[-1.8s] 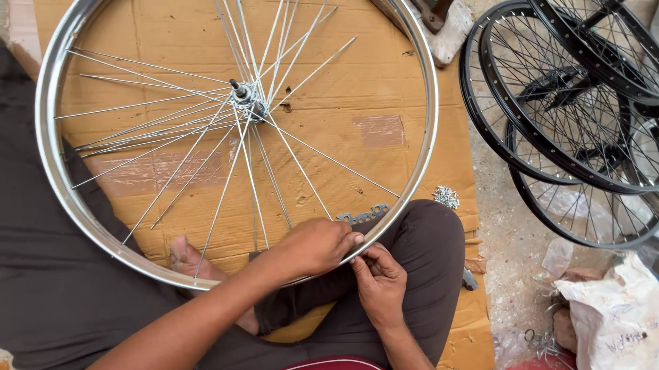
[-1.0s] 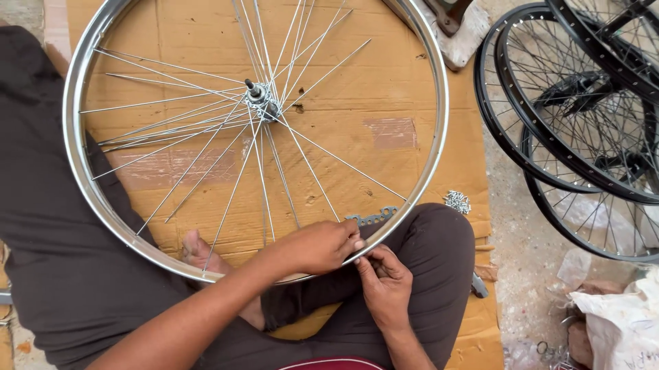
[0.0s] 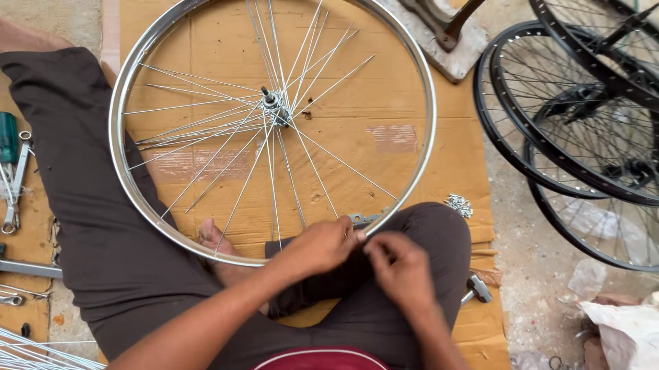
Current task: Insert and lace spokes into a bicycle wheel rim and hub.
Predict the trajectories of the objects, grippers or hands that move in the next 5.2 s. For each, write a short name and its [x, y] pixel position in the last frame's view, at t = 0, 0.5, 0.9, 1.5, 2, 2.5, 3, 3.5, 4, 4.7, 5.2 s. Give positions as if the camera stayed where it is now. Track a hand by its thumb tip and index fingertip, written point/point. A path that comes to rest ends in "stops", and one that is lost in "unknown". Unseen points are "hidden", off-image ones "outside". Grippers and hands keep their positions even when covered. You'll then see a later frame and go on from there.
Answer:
silver bicycle wheel with hub and spokes: [274, 111] [267, 112] [280, 108] [280, 97] [275, 90] [262, 80] [256, 99] [253, 98] [253, 96] [260, 93] [269, 85]
small silver spoke nipple: hidden hidden hidden hidden hidden hidden hidden [459, 190] [373, 207] [372, 200] hidden
left hand: [363, 235]/[347, 231] [231, 257]/[252, 247] [216, 236]/[222, 218] [307, 160]/[315, 162] [307, 156]/[314, 163] [324, 180]/[330, 184] [324, 181]/[331, 188] [348, 194]/[355, 200] [357, 183]/[362, 191] [365, 194]/[369, 197] [369, 188]/[370, 194]
right hand: [371, 246]/[372, 240] [327, 266]/[304, 245] [283, 177]/[277, 173] [319, 78]/[312, 81] [340, 134]/[330, 152] [471, 161]/[471, 158] [446, 171]/[446, 166] [471, 180]/[469, 175] [375, 212]/[388, 202] [371, 202]/[375, 193] [463, 188]/[469, 183]

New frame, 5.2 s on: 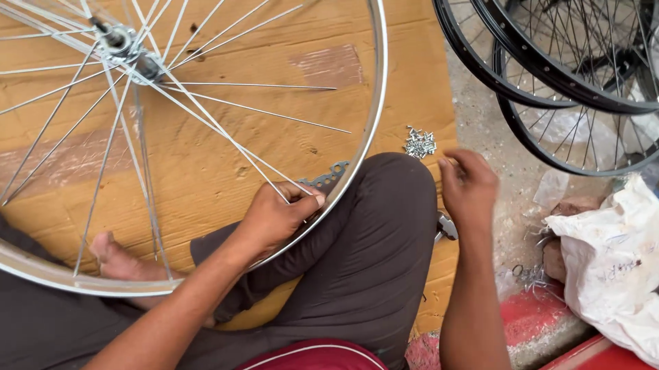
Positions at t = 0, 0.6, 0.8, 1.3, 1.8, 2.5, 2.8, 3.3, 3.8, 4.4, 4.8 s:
silver bicycle wheel with hub and spokes: [134, 62] [133, 56] [124, 55] [142, 65] [142, 75] [143, 76] [141, 74] [140, 72] [139, 72] [134, 71] [142, 73]
small silver spoke nipple: hidden hidden [435, 127] [386, 217] [313, 249] hidden hidden hidden hidden hidden hidden
left hand: [324, 195]/[327, 197] [327, 189]/[328, 190] [325, 189]/[320, 200] [272, 227]/[270, 232] [300, 213]/[301, 220] [297, 227]/[293, 233] [299, 238]/[292, 237] [290, 244]/[292, 239] [296, 239]/[293, 235] [299, 237]/[295, 234] [305, 230]/[294, 232]
right hand: [442, 160]/[449, 153] [424, 125]/[426, 119] [439, 130]/[442, 126] [390, 218]/[388, 215] [317, 250]/[324, 252] [312, 248]/[315, 237] [312, 248]/[313, 237] stops

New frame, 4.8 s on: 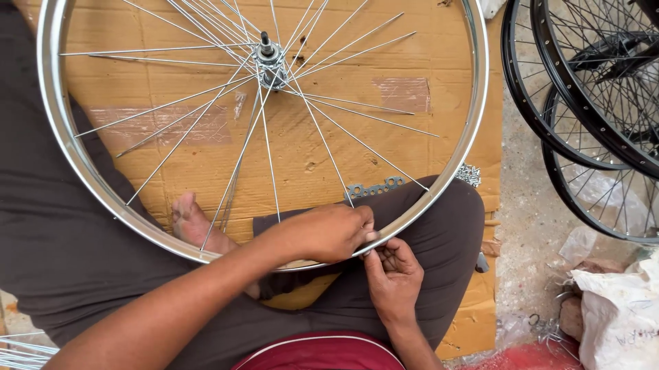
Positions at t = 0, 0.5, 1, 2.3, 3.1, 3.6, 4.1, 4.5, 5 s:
silver bicycle wheel with hub and spokes: [268, 70] [266, 63] [268, 61] [240, 42] [240, 43] [244, 31] [254, 41] [265, 43] [274, 37]
left hand: [378, 230]/[362, 231] [373, 233]/[361, 229] [375, 229]/[358, 232] [294, 223]/[281, 222] [304, 197]/[307, 188] [298, 214]/[294, 214] [299, 159]/[305, 135] [314, 95]/[320, 89] [315, 95]/[319, 95]
right hand: [368, 250]/[372, 237] [367, 245]/[367, 235] [368, 247]/[369, 238] [362, 217]/[355, 188] [361, 214]/[357, 191] [302, 232]/[309, 212] [343, 30]/[352, 16] [334, 80]/[328, 97] [327, 2]/[330, 12]

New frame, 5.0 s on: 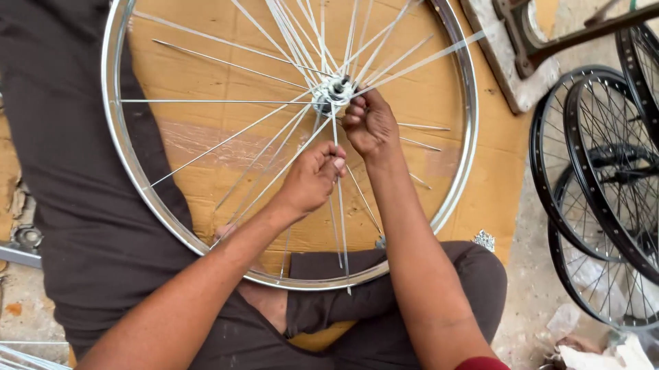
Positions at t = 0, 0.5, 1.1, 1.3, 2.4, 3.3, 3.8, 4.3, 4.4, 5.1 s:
silver bicycle wheel with hub and spokes: [314, 101] [327, 113] [316, 98] [280, 121] [315, 115] [292, 145] [300, 122] [322, 129] [302, 112] [287, 158]
left hand: [344, 162]/[347, 162] [355, 165]/[364, 163] [366, 228]/[373, 229] [354, 220]/[360, 219] [411, 241]/[416, 251] [422, 249]/[420, 255] [444, 233]/[448, 242] [435, 245]/[432, 254] [412, 247]/[410, 246] [384, 291]/[386, 290]
right hand: [365, 82]/[367, 91] [364, 240]/[367, 233] [478, 229]/[482, 221] [465, 223]/[470, 217] [416, 279]/[421, 267] [374, 326]/[366, 314] [469, 325]/[473, 312] [439, 312]/[443, 300] [431, 320]/[436, 309] [407, 324]/[412, 317]

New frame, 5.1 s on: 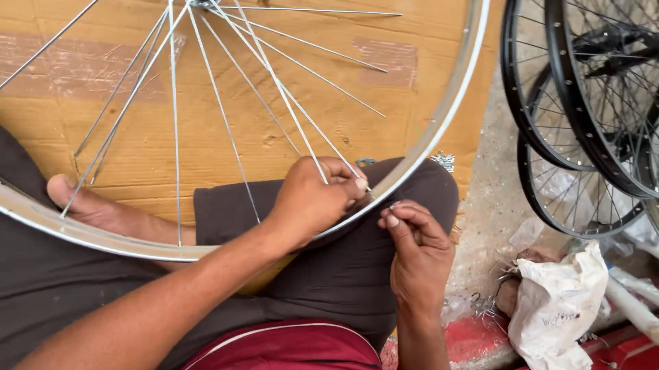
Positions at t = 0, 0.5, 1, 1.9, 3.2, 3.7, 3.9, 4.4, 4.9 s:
silver bicycle wheel with hub and spokes: [206, 26] outside outside outside outside outside outside outside outside
small silver spoke nipple: hidden hidden hidden hidden [452, 177] [450, 185] [459, 186] [482, 195] [481, 199]
left hand: [362, 186]/[365, 185] [363, 183]/[365, 184] [363, 186]/[367, 186] [368, 163]/[369, 168] [360, 173]/[348, 186] [355, 167]/[348, 170] [361, 177]/[362, 175] [365, 186]/[352, 199] [361, 176]/[342, 190]
right hand: [392, 218]/[397, 210] [382, 202]/[393, 203] [377, 204]/[379, 197] [412, 207]/[413, 202] [452, 177]/[453, 176] [452, 186]/[452, 184] [465, 189]/[464, 186] [490, 199]/[488, 195] [486, 203]/[487, 198]

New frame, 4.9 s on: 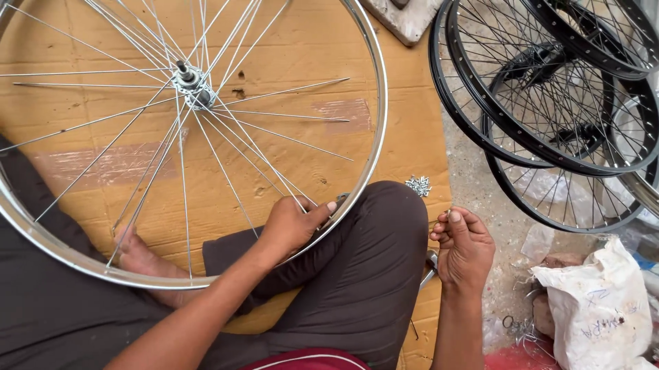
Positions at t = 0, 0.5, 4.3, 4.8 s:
silver bicycle wheel with hub and spokes: [193, 88] [183, 83] hidden [210, 71]
small silver spoke nipple: [449, 212] [318, 262] hidden hidden
left hand: [332, 206]/[321, 221] [298, 214]/[301, 219] unknown
right hand: [455, 214]/[455, 210] [325, 269]/[324, 260] unknown

